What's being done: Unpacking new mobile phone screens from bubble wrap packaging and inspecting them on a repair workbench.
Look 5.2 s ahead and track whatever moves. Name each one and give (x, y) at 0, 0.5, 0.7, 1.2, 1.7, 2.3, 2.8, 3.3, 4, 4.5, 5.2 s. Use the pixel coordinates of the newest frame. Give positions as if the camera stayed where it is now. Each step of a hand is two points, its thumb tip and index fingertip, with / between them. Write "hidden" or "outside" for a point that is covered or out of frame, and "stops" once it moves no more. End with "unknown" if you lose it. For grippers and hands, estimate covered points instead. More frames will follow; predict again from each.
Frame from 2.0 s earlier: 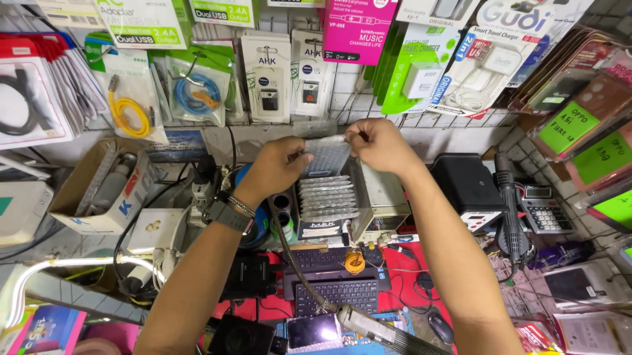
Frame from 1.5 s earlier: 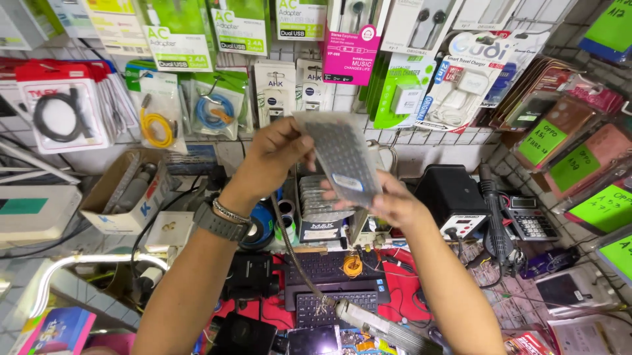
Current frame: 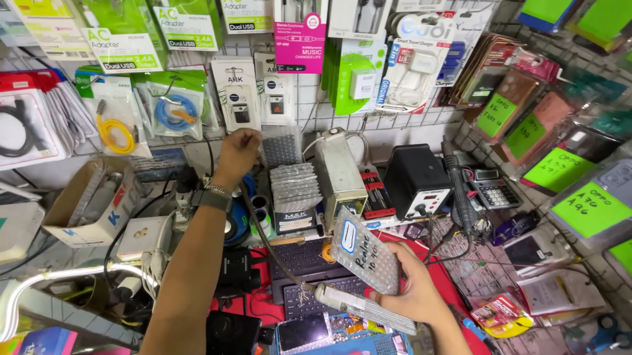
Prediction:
labeled bubble wrap sleeve: (363, 252) (342, 244) (338, 242) (334, 239) (337, 216) (319, 235) (332, 267) (327, 311) (324, 317) (325, 317) (331, 326)
phone screen with copper-colored back: hidden hidden hidden hidden hidden (319, 236) (314, 245) (321, 261) (315, 254) (313, 242) (319, 249)
left hand: (258, 135)/(262, 141) (263, 145)/(247, 158) (266, 149)/(250, 161) (269, 150)/(277, 139) (272, 152)/(278, 149) (291, 236)/(291, 228) (282, 208)/(284, 217) (310, 212)/(314, 222) (301, 219)/(309, 202) (296, 207)/(304, 190) (304, 216)/(312, 197)
right hand: (369, 292)/(374, 249) (352, 282)/(355, 241) (348, 280)/(351, 238) (345, 280)/(349, 236) (354, 257)/(359, 211) (343, 266)/(348, 217) (327, 321)/(362, 253) (342, 308)/(328, 292) (335, 313)/(325, 310) (338, 316)/(326, 308) (344, 326)/(330, 310)

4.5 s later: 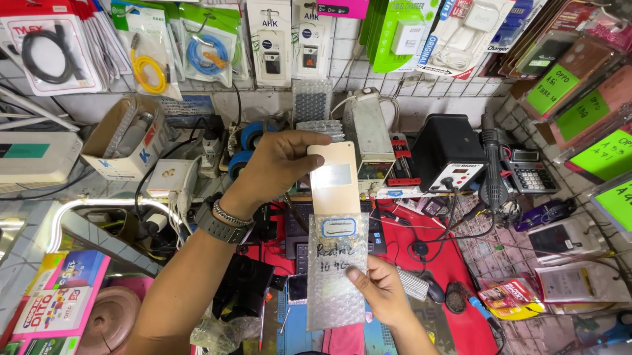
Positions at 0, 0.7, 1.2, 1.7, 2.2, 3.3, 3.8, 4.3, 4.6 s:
labeled bubble wrap sleeve: (337, 270) (343, 279) (358, 243) (360, 251) (361, 257) (364, 250) stops
phone screen with copper-colored back: (335, 195) (341, 203) (345, 193) (332, 183) (332, 181) (337, 186) (342, 191) (341, 197) (339, 197)
left hand: (321, 158)/(332, 143) (329, 168)/(339, 150) (328, 170)/(335, 152) (307, 155)/(311, 137) (305, 152)/(310, 132) (313, 163)/(316, 144) (316, 171)/(320, 149) (317, 175)/(308, 145) (343, 226)/(346, 209)
right hand: (351, 271)/(339, 263) (356, 280)/(343, 264) (333, 257)/(381, 216) (336, 265)/(382, 223) (337, 272)/(382, 231) (339, 264)/(391, 224) (341, 263)/(393, 219) (347, 262)/(384, 221) (349, 260)/(383, 219)

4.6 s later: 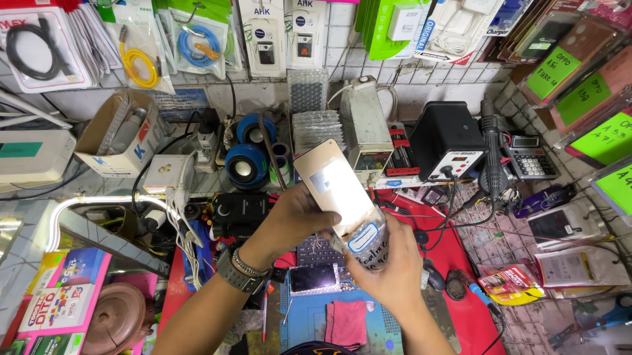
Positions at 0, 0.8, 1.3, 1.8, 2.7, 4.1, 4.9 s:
labeled bubble wrap sleeve: (366, 245) (366, 238) (363, 240) (358, 242) (358, 234) (360, 235) (322, 237)
phone screen with copper-colored back: (338, 190) (335, 187) (333, 194) (333, 200) (341, 207) (358, 233) (322, 237)
left hand: (342, 220)/(345, 202) (342, 226)/(340, 188) (341, 233)/(345, 205) (344, 236)/(347, 219) (326, 206)/(326, 182) (343, 222)/(354, 218) (315, 188)/(313, 193)
right hand: (349, 254)/(383, 211) (346, 259)/(385, 202) (344, 256)/(384, 202) (339, 254)/(380, 205) (343, 255)/(376, 203) (339, 252)/(365, 203) (340, 253)/(329, 244)

